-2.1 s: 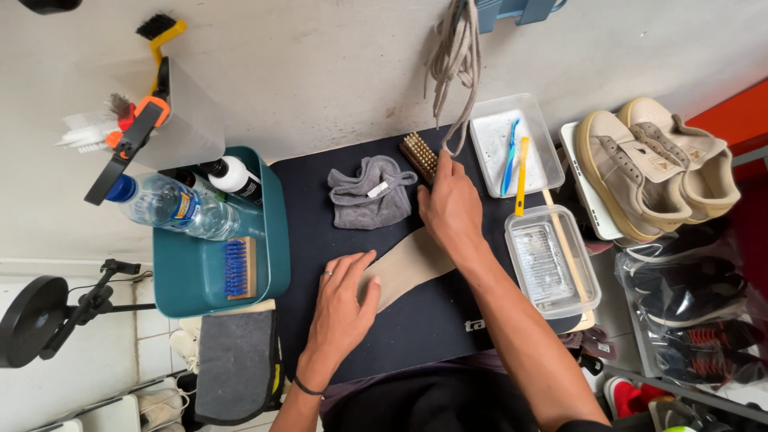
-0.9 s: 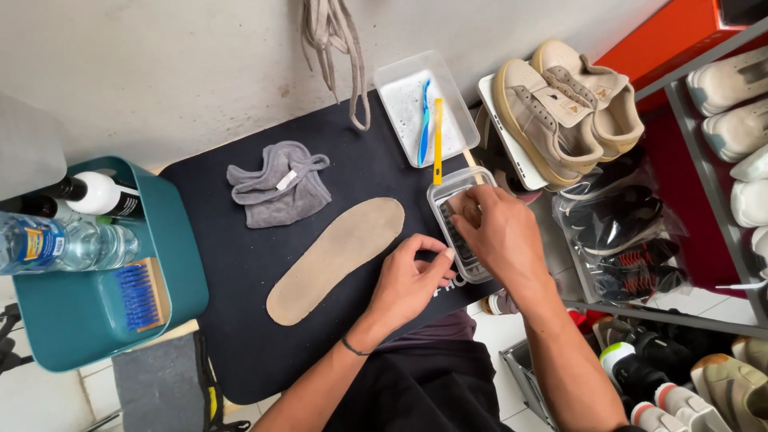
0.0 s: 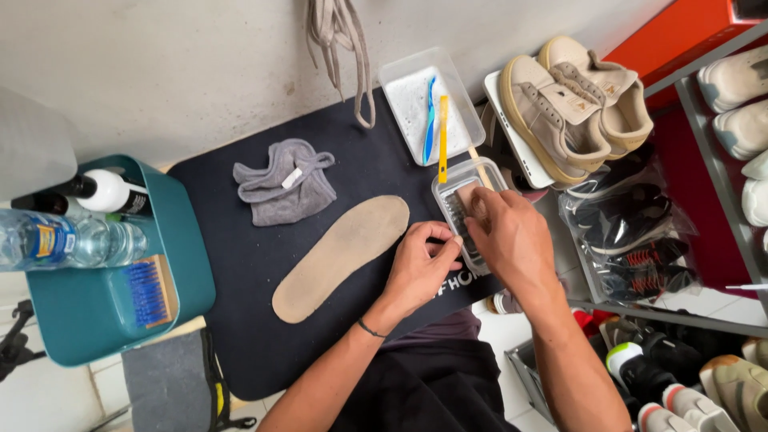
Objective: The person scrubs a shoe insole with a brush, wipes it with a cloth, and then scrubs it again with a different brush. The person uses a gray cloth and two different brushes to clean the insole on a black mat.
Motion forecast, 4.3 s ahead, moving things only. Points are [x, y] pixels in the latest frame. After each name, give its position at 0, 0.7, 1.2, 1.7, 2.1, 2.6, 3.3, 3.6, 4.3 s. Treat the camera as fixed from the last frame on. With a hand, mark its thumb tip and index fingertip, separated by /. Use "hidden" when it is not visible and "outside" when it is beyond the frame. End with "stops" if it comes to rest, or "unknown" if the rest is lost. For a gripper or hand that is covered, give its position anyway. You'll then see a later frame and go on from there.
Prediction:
wooden brush with tan bristles: [470, 204] [486, 211] [487, 212] [353, 242] [328, 257] [341, 230] [318, 266] [326, 270] [375, 237]
beige shoe insole: [341, 256] [341, 256] [341, 256] [330, 268] [331, 268] [328, 270] [340, 260] [336, 262] [335, 265]
left hand: [460, 239]/[452, 244] [459, 241]/[452, 246] [401, 268]/[395, 263] [328, 309]/[291, 269] [325, 307]/[290, 273] [332, 307]/[286, 273] [324, 305]/[292, 277] [324, 310]/[285, 282] [329, 306]/[286, 284]
right hand: [473, 224]/[479, 193] [483, 222]/[499, 190] [485, 222]/[507, 184] [360, 252]/[329, 238] [301, 285]/[295, 265] [312, 252]/[311, 232] [299, 309]/[293, 276] [307, 311]/[301, 281] [348, 259]/[346, 238]

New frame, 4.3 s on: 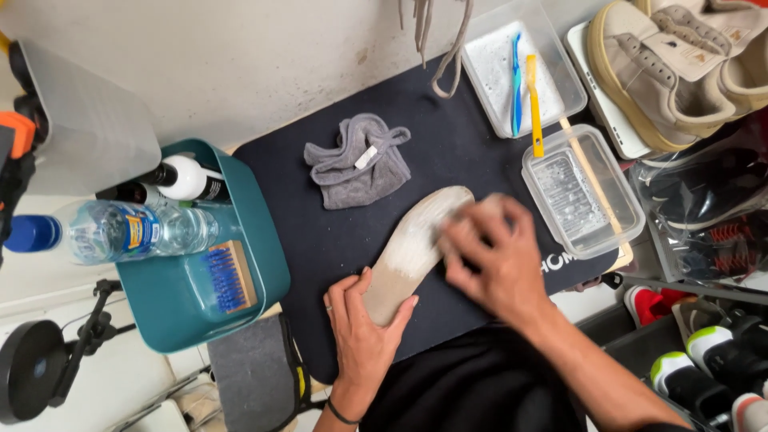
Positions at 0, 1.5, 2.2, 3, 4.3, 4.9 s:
wooden brush with tan bristles: [473, 222] [439, 196] [417, 228] [465, 208] [394, 240] [393, 239]
right hand: [441, 247]/[440, 224] [415, 220]/[415, 192] [393, 261]/[389, 238] [435, 233]/[441, 207] [382, 284]/[368, 250] [377, 280]/[364, 246]

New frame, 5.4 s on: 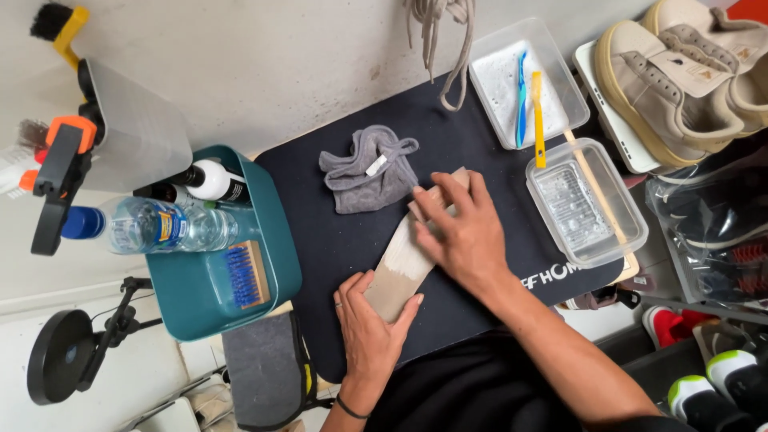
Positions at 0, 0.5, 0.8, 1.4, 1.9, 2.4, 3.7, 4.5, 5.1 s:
wooden brush with tan bristles: [439, 196] [430, 245] [440, 248] [447, 240] [407, 224] [439, 191] [453, 215] [462, 211] [415, 228]
right hand: [417, 220]/[418, 191] [410, 277]/[403, 253] [423, 278]/[413, 257] [428, 268]/[419, 256] [387, 262]/[379, 233] [414, 214]/[414, 187] [423, 242]/[422, 226] [425, 246]/[427, 229] [395, 258]/[384, 237]

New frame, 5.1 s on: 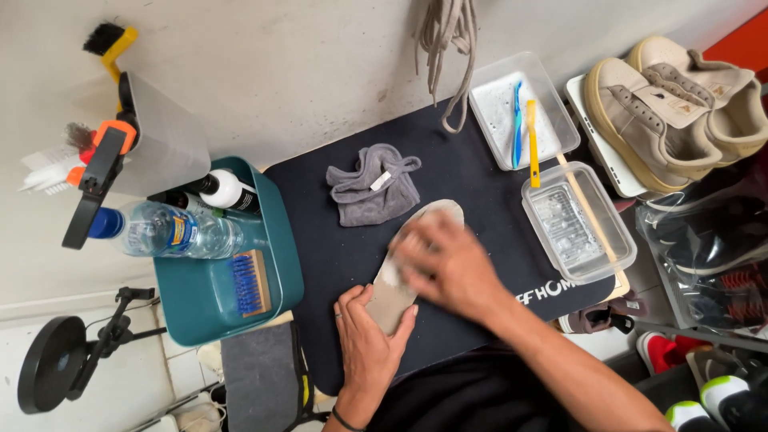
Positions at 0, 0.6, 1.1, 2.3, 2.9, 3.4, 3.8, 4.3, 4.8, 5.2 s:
wooden brush with tan bristles: [419, 240] [410, 255] [430, 252] [432, 217] [429, 209] [423, 215] [440, 211] [418, 269] [437, 240] [409, 273]
right hand: [399, 267]/[389, 248] [397, 291]/[386, 268] [407, 275]/[405, 260] [405, 238]/[406, 221] [405, 234]/[407, 210] [399, 254]/[391, 231] [418, 234]/[417, 211] [402, 305]/[392, 288] [414, 266]/[410, 252] [401, 313]/[389, 294]

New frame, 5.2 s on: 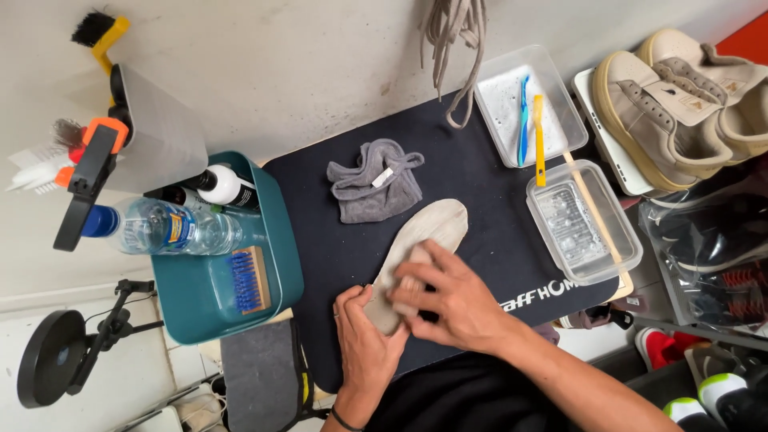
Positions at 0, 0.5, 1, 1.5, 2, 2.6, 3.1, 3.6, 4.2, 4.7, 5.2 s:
wooden brush with tan bristles: [412, 275] [434, 213] [413, 253] [438, 249] [444, 225] [417, 218] [394, 242] [434, 199] [437, 245] [436, 256] [447, 218]
right hand: [403, 316]/[391, 296] [407, 228]/[408, 212] [398, 282]/[390, 269] [417, 274]/[408, 261] [418, 248]/[419, 237] [395, 252]/[388, 229] [377, 277]/[367, 253] [410, 224]/[410, 200] [414, 275]/[409, 254] [415, 287]/[406, 265] [422, 244]/[422, 229]

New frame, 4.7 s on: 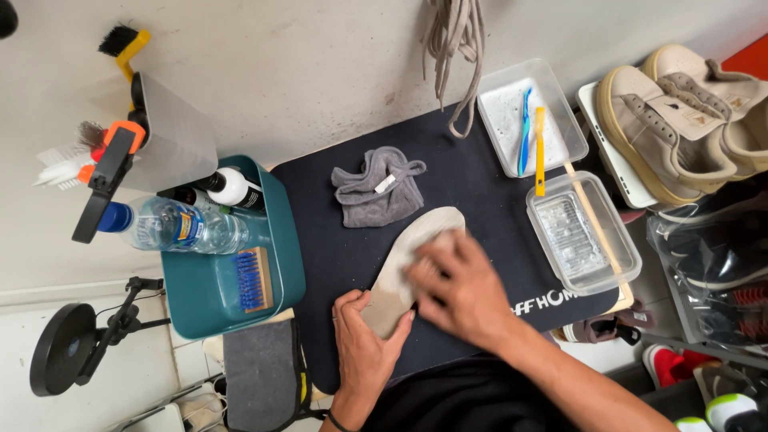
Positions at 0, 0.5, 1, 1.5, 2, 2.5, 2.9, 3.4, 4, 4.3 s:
wooden brush with tan bristles: [432, 259] [444, 222] [444, 228] [461, 202] [435, 197] [374, 201] [377, 214] [395, 147] [390, 166] [381, 181]
gray cloth: [378, 188] [378, 188] [378, 188] [378, 188] [354, 154] [350, 186] [353, 197] [317, 204] [337, 235] [382, 246]
left hand: [408, 314]/[367, 298] [409, 314]/[367, 298] [410, 318]/[365, 297] [392, 226]/[389, 201] [324, 156]/[337, 149] [339, 186]/[352, 169] [336, 185]/[362, 203] [272, 208]/[291, 181] [309, 227]/[324, 203] [364, 253]/[355, 219]
right hand: [412, 289]/[404, 268] [420, 247]/[420, 233] [431, 244]/[435, 205] [480, 204]/[463, 195] [450, 193]/[442, 194] [369, 210]/[377, 195] [380, 201]/[380, 198] [396, 167]/[417, 147] [407, 181]/[414, 174] [380, 241]/[380, 206]

